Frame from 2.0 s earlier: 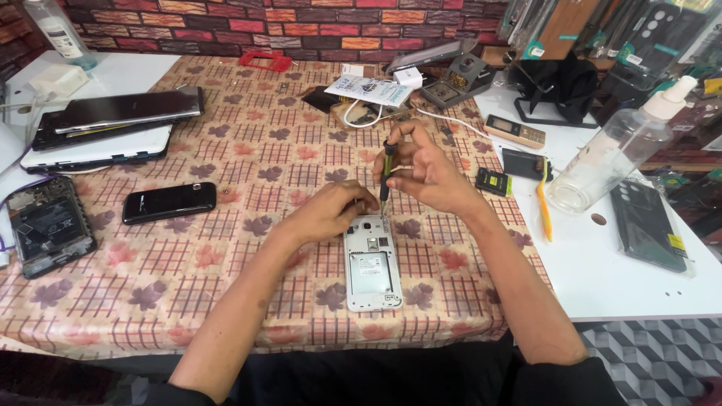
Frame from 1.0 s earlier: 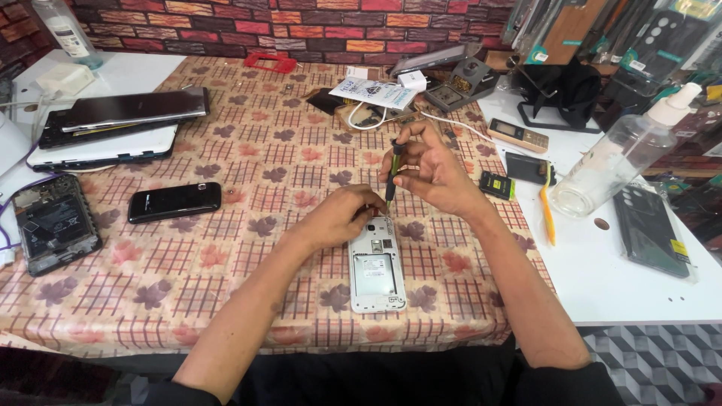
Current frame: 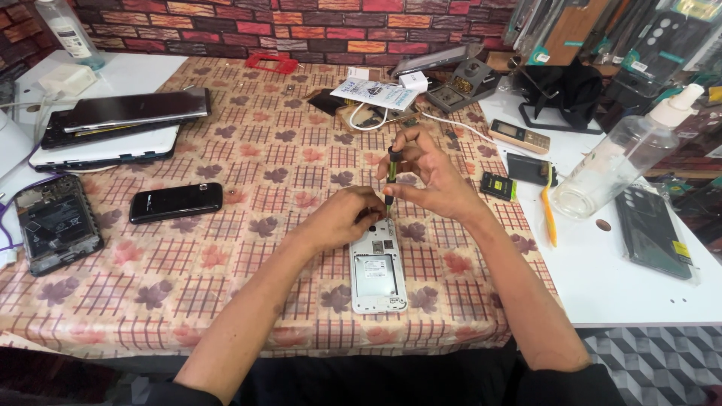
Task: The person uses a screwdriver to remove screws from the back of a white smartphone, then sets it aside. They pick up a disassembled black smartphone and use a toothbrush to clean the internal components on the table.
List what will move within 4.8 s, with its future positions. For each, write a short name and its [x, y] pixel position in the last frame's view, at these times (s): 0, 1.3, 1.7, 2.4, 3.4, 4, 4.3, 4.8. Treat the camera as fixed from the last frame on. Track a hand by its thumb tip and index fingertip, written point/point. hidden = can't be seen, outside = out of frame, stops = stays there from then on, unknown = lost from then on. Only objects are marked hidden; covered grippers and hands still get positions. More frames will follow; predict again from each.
black and green precision screwdriver: [390, 183] [392, 180] [392, 182] [392, 182] [399, 178] [429, 156] [425, 162] [387, 211]
left hand: [376, 220]/[382, 215] [376, 220]/[382, 215] [377, 220]/[382, 216] [377, 220]/[383, 216] [381, 222]/[385, 218] [412, 236]/[410, 232] [400, 226]/[405, 220] [366, 254]/[375, 220]
right hand: [390, 186]/[400, 150] [397, 184]/[401, 148] [397, 184]/[401, 148] [397, 185]/[402, 149] [401, 180]/[409, 144] [430, 159]/[455, 112] [424, 168]/[446, 121] [381, 216]/[388, 176]

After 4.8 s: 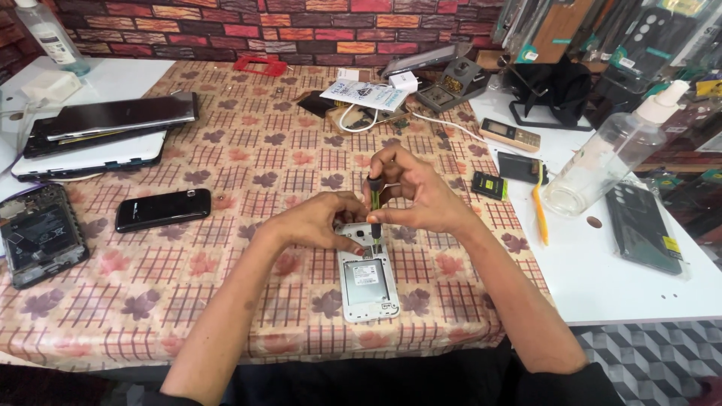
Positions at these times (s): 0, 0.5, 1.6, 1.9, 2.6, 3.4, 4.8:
black and green precision screwdriver: [376, 212] [374, 197] [369, 202] stops
left hand: [357, 256]/[366, 221] [360, 242]/[363, 222] [355, 230]/[361, 221] [357, 235]/[361, 222] [356, 231]/[360, 217] [354, 235]/[361, 227] [355, 239]/[356, 222]
right hand: [371, 217]/[376, 177] [371, 195]/[383, 157] [368, 201]/[382, 174] [370, 195]/[381, 171] [365, 208]/[372, 169] [374, 199]/[375, 159] [355, 215]/[365, 171]

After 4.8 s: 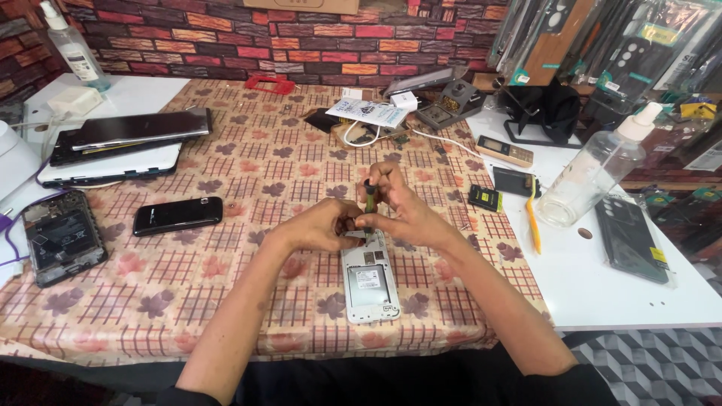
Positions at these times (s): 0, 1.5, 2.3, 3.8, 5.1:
black and green precision screwdriver: [370, 208] [371, 209] [384, 198] [389, 188] [389, 213]
white smartphone with back cover removed: [369, 274] [369, 274] [369, 273] [371, 272] [363, 254]
left hand: [358, 247]/[359, 230] [359, 271]/[364, 228] [356, 269]/[374, 220] [370, 257]/[378, 220] [358, 252]/[375, 197]
right hand: [359, 223]/[369, 182] [368, 218]/[371, 176] [381, 205]/[385, 157] [387, 195]/[396, 147] [387, 219]/[393, 167]

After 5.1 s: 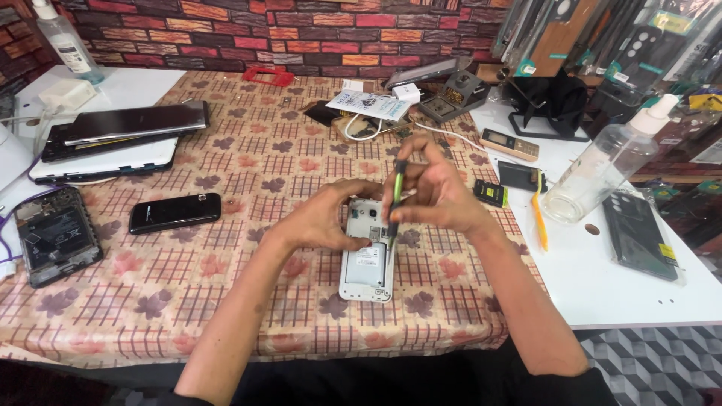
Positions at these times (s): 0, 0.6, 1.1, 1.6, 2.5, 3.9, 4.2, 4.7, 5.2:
black and green precision screwdriver: [395, 209] [362, 261] [368, 270] [378, 271] [380, 277] [376, 263] [387, 252] [411, 224] [412, 216]
white smartphone with back cover removed: [367, 249] [366, 259] [366, 260] [367, 260] [368, 263] stops
left hand: [362, 247]/[379, 191] [353, 263]/[378, 222] [355, 267]/[378, 222] [346, 303]/[387, 240] [354, 302]/[391, 248] [367, 308]/[387, 270] [369, 312]/[381, 281] [383, 306]/[371, 296] [369, 306]/[385, 288]
right hand: [393, 215]/[399, 160] [364, 280]/[355, 233] [365, 288]/[359, 244] [385, 276]/[378, 242] [390, 289]/[383, 256] [383, 278]/[372, 231] [395, 261]/[393, 214] [416, 233]/[431, 178] [416, 225]/[433, 167]

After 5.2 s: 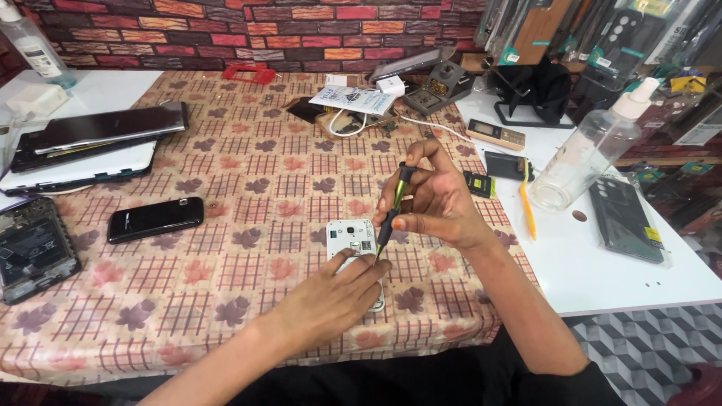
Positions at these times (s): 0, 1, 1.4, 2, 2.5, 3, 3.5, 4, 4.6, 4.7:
black and green precision screwdriver: [391, 213] [399, 188] [420, 159] [417, 160] [407, 187] [400, 189] [384, 180] [382, 186] [376, 194] [369, 196]
left hand: [354, 305]/[370, 286] [355, 303]/[380, 280] [386, 244]/[391, 237] [400, 243]/[401, 233] [366, 224]/[369, 219] [342, 232]/[348, 216] [345, 244]/[353, 229] stops
right hand: [395, 222]/[411, 162] [402, 195]/[421, 137] [423, 160]/[452, 119] [419, 160]/[447, 119] [399, 196]/[406, 150] [396, 196]/[400, 152] [378, 181]/[402, 140] [376, 188]/[394, 145] [366, 207]/[379, 164] [358, 203]/[368, 164]

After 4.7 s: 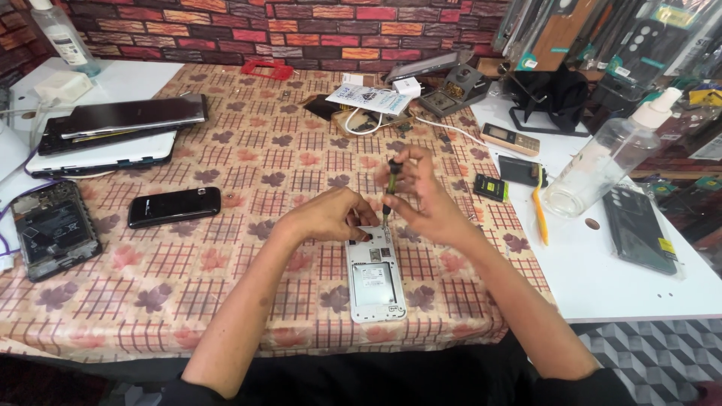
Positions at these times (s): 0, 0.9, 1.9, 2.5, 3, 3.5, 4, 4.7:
black and green precision screwdriver: [390, 194] [388, 195] [415, 191] [405, 180] [387, 189] [387, 189] [374, 195] [375, 197]
left hand: [361, 242]/[373, 225] [362, 242]/[369, 223] [349, 259]/[359, 225] [351, 259]/[363, 229] [353, 258]/[361, 229] stops
right hand: [378, 201]/[390, 163] [375, 204]/[391, 169] [409, 205]/[417, 154] [396, 186]/[426, 142] [379, 194]/[409, 154] [378, 193]/[408, 154] [370, 205]/[387, 165] [375, 198]/[390, 168]

